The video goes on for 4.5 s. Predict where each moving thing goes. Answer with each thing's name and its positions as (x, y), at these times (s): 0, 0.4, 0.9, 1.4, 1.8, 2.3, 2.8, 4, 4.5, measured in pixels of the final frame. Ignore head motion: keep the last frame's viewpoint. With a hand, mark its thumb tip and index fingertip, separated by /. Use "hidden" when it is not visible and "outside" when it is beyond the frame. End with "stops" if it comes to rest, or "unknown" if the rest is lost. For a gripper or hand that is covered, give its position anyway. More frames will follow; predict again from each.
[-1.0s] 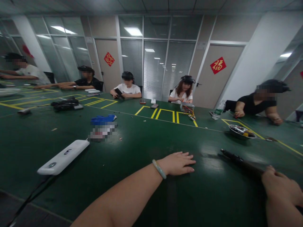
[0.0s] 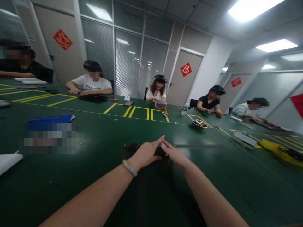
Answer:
black corded electric screwdriver: (148, 149) (149, 149) (140, 149) (143, 149) (143, 152) (143, 150) stops
left hand: (161, 159)/(164, 138) (161, 156)/(165, 146) (146, 154)/(152, 146) (160, 154)/(161, 151) (161, 159)/(161, 156) (162, 157)/(160, 155) stops

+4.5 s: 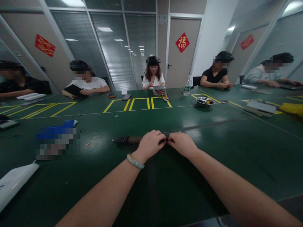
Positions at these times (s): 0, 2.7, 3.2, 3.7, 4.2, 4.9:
black corded electric screwdriver: (140, 140) (226, 133) (226, 133) (182, 135) (148, 136) (146, 137)
left hand: (165, 143)/(165, 141) (112, 126)/(105, 119) (167, 142)/(170, 135) (165, 139)/(170, 127) (160, 134)/(160, 122) (160, 143)/(164, 134)
right hand: (170, 142)/(171, 142) (192, 167)/(191, 151) unknown

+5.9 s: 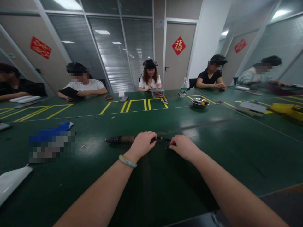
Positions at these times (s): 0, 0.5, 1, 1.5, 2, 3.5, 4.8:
left hand: (155, 141)/(157, 139) (160, 145)/(160, 143) (161, 144)/(160, 142) (160, 144)/(160, 141) (160, 144)/(161, 142) (159, 144)/(160, 143) (157, 142)/(156, 131)
right hand: (171, 147)/(171, 147) (169, 142)/(170, 142) (166, 143)/(167, 143) (165, 143)/(167, 144) (165, 143)/(165, 144) (165, 142)/(165, 142) unknown

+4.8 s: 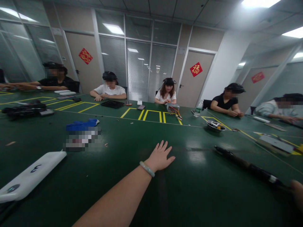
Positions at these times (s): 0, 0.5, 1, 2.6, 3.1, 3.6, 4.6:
black corded electric screwdriver: hidden hidden (257, 166) (254, 168) (216, 157) (154, 148) (157, 151)

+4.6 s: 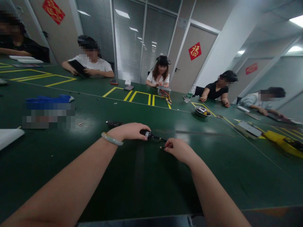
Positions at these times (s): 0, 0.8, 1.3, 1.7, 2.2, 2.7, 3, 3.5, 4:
left hand: (146, 139)/(150, 132) (153, 140)/(154, 137) stops
right hand: (167, 149)/(166, 148) (170, 133)/(170, 133) (162, 139)/(162, 140) (160, 140)/(161, 141) stops

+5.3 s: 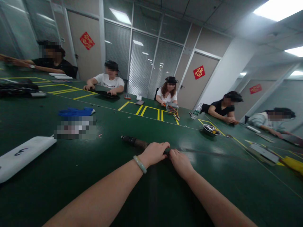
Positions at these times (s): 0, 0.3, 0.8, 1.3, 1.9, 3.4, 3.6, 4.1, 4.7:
black corded electric screwdriver: (147, 146) (158, 148) (193, 159) (243, 174) (243, 174) (239, 170) (226, 166) (164, 149) (161, 150)
left hand: (168, 157)/(169, 148) (171, 155)/(171, 142) (170, 157)/(170, 144) (168, 155)/(169, 146) (164, 165)/(172, 152) (170, 159)/(173, 151) (172, 159)/(175, 148) (175, 165)/(179, 140) (171, 156)/(174, 147)
right hand: (172, 156)/(169, 157) (185, 154)/(182, 154) unknown

